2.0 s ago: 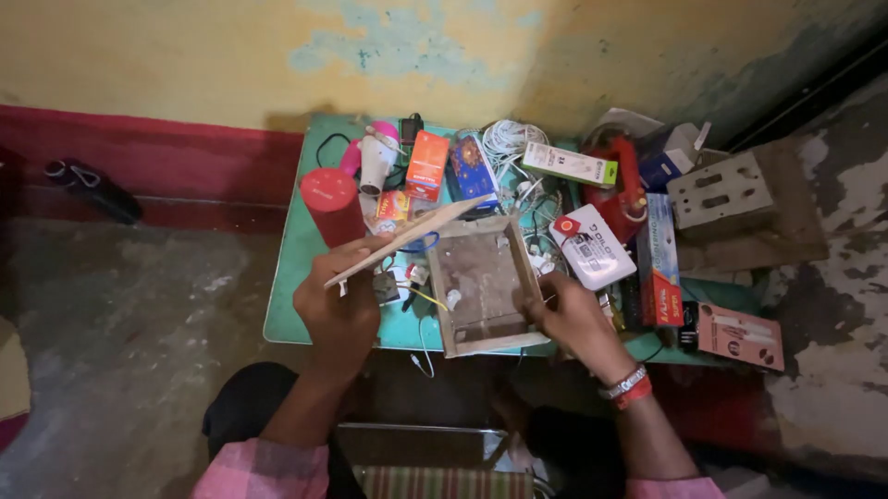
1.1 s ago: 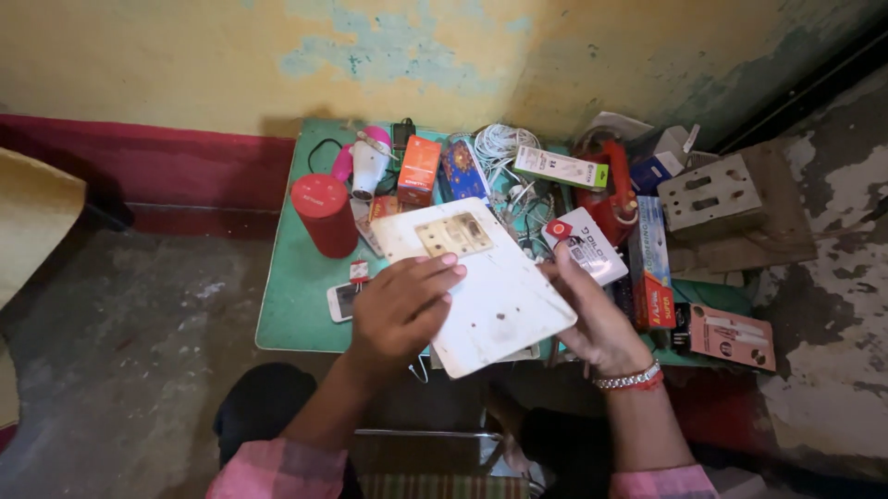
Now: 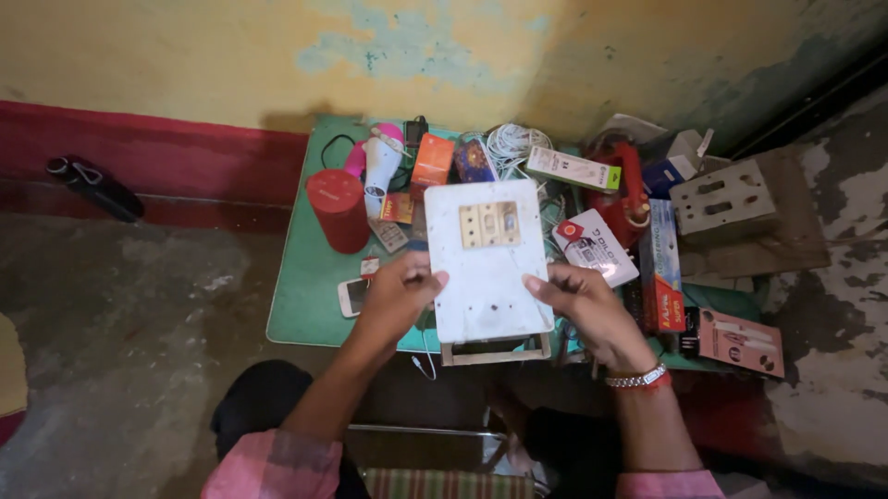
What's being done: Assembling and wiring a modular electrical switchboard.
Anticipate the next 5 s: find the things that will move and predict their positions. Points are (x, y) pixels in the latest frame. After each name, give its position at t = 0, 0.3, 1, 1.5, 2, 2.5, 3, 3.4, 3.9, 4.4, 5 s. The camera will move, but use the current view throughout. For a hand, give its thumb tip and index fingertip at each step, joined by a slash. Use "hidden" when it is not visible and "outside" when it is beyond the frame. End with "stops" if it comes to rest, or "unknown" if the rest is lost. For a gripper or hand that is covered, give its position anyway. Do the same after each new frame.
white switchboard panel with switches and socket: (488, 261) (491, 278) (490, 291) (488, 291) (484, 285) (487, 318) (462, 313) (441, 305) (436, 372) (464, 309) (497, 368)
left hand: (441, 275)/(444, 266) (440, 282)/(445, 284) (444, 292)/(440, 295) (444, 297)/(436, 298) (443, 292)/(431, 282) (431, 297)/(431, 279) (427, 292)/(434, 256) (427, 286)/(425, 259) (440, 311)/(436, 294) (428, 288)/(429, 265) (450, 323)/(462, 314)
right hand: (530, 281)/(521, 287) (534, 294)/(543, 319) (533, 310)/(538, 304) (538, 303)/(542, 298) (533, 300)/(533, 299) (553, 265)/(597, 211) (526, 279)/(507, 255) (513, 387)/(478, 278) (485, 366)/(478, 259) (514, 308)/(508, 307) (481, 340)/(461, 318)

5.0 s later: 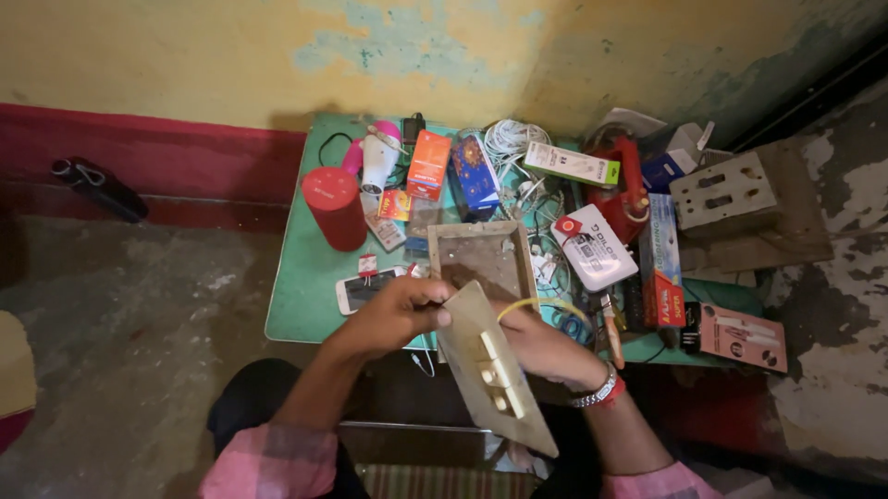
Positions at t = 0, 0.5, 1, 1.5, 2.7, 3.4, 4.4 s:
white switchboard panel with switches and socket: (494, 367) (489, 379) (480, 315) (479, 293) (508, 235) (465, 238) (483, 258)
left hand: (447, 322)/(459, 313) (448, 320)/(458, 315) (427, 288)/(440, 278) (425, 277)/(437, 261) (474, 323)/(475, 263) (441, 273)/(441, 249) (437, 263)/(453, 256)
right hand: (477, 340)/(458, 318) (491, 348)/(472, 301) (530, 275)/(517, 244) (556, 253)/(496, 277) (582, 251)/(536, 221) (516, 289)/(496, 245) (571, 253)/(555, 231)

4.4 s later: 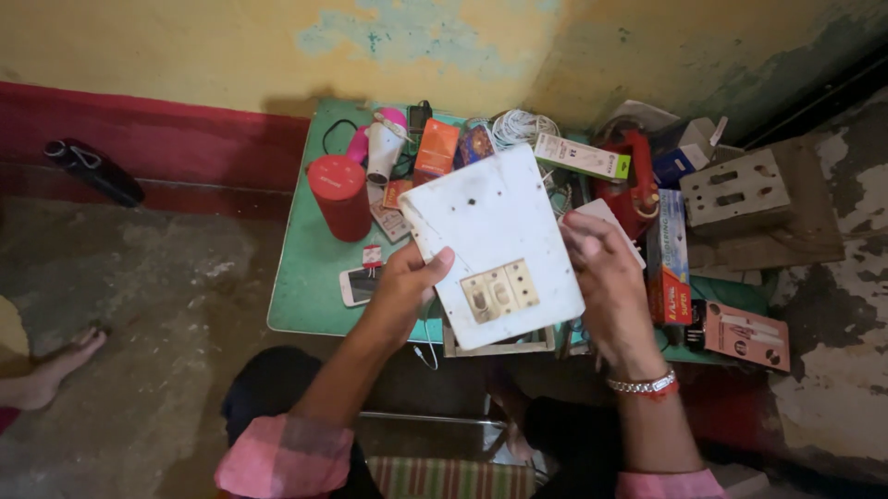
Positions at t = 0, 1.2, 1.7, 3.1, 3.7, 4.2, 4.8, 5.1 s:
white switchboard panel with switches and socket: (493, 247) (494, 282) (489, 284) (487, 284) (489, 290) (488, 286) stops
left hand: (446, 251)/(461, 245) (456, 262)/(445, 240) (443, 261)/(430, 241) (434, 278)/(435, 243) (440, 282)/(440, 251) (441, 283)/(436, 256) (442, 303)/(434, 264) (436, 291)/(432, 270)
right hand: (585, 243)/(567, 221) (537, 284)/(546, 271) (529, 287)/(540, 269) (526, 280)/(529, 251) (516, 270)/(522, 269) (521, 259)/(531, 241) stops

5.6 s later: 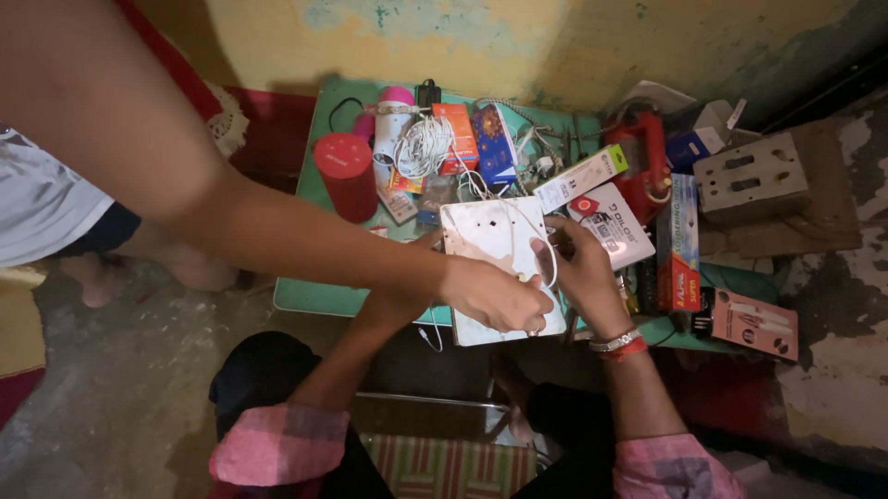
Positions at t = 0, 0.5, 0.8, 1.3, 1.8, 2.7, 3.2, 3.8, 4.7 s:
left hand: (446, 269)/(451, 238) (451, 277)/(444, 232) (459, 278)/(446, 238) (450, 273)/(443, 226) (440, 218)/(498, 228) (451, 261)/(441, 233) (461, 272)/(451, 239) (390, 293)/(394, 295) (385, 298)/(389, 299)
right hand: (534, 244)/(544, 224) (535, 250)/(545, 225) (535, 247)/(543, 239) (542, 249)/(545, 237) (532, 246)/(538, 247) (539, 254)/(558, 258) stops

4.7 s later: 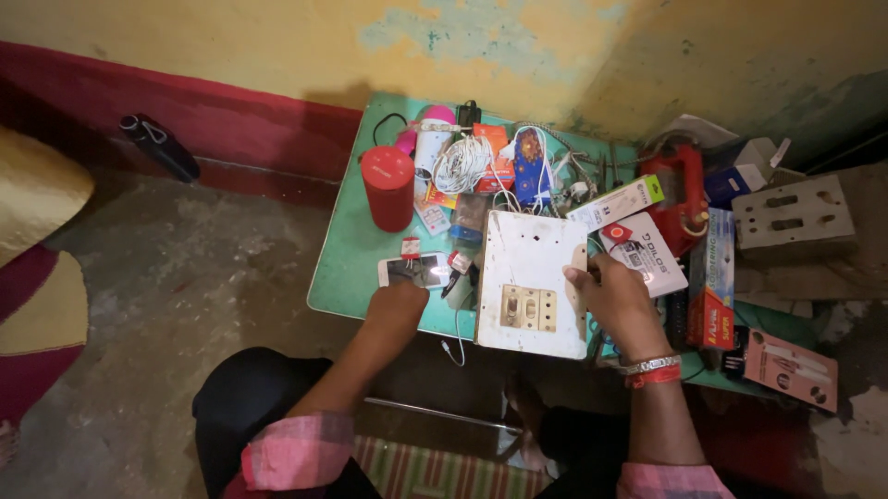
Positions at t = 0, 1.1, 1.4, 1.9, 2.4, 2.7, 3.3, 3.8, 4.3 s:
left hand: (412, 304)/(415, 306) (418, 294)/(431, 280) (450, 287)/(456, 275) (476, 288)/(479, 281) (483, 303)/(494, 294) (483, 301)/(494, 292) (490, 238)/(494, 227) (488, 241)/(492, 229) (487, 244)/(499, 232)
right hand: (569, 270)/(587, 281) (573, 272)/(590, 282) (572, 271)/(589, 276) (541, 276)/(537, 260) (535, 286)/(534, 269) (537, 290)/(533, 269) (524, 278)/(523, 266) stops

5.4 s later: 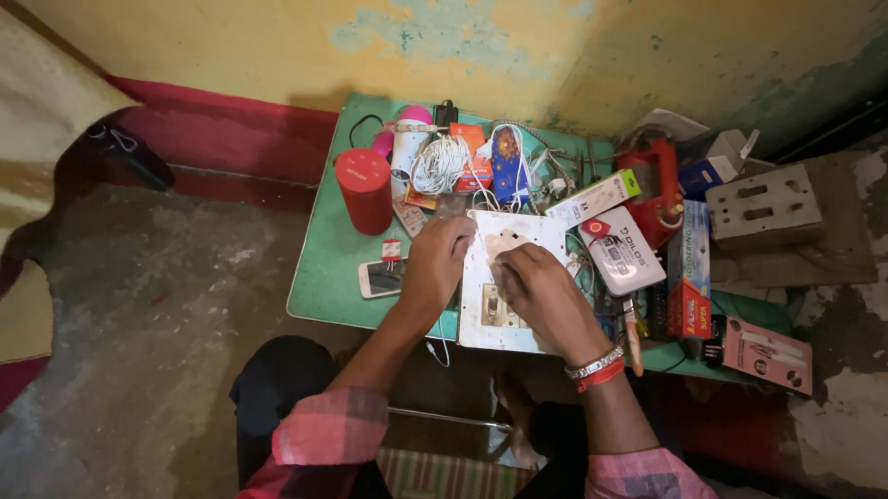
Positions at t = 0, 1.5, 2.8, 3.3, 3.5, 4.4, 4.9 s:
yellow screwdriver: hidden hidden hidden hidden hidden (670, 259) (577, 227)
right hand: (503, 277)/(501, 264) (602, 255)/(604, 246) (644, 330)/(646, 330) (634, 322)/(653, 332) (654, 318)/(669, 335) (695, 250)/(694, 251) (589, 225)/(599, 216)

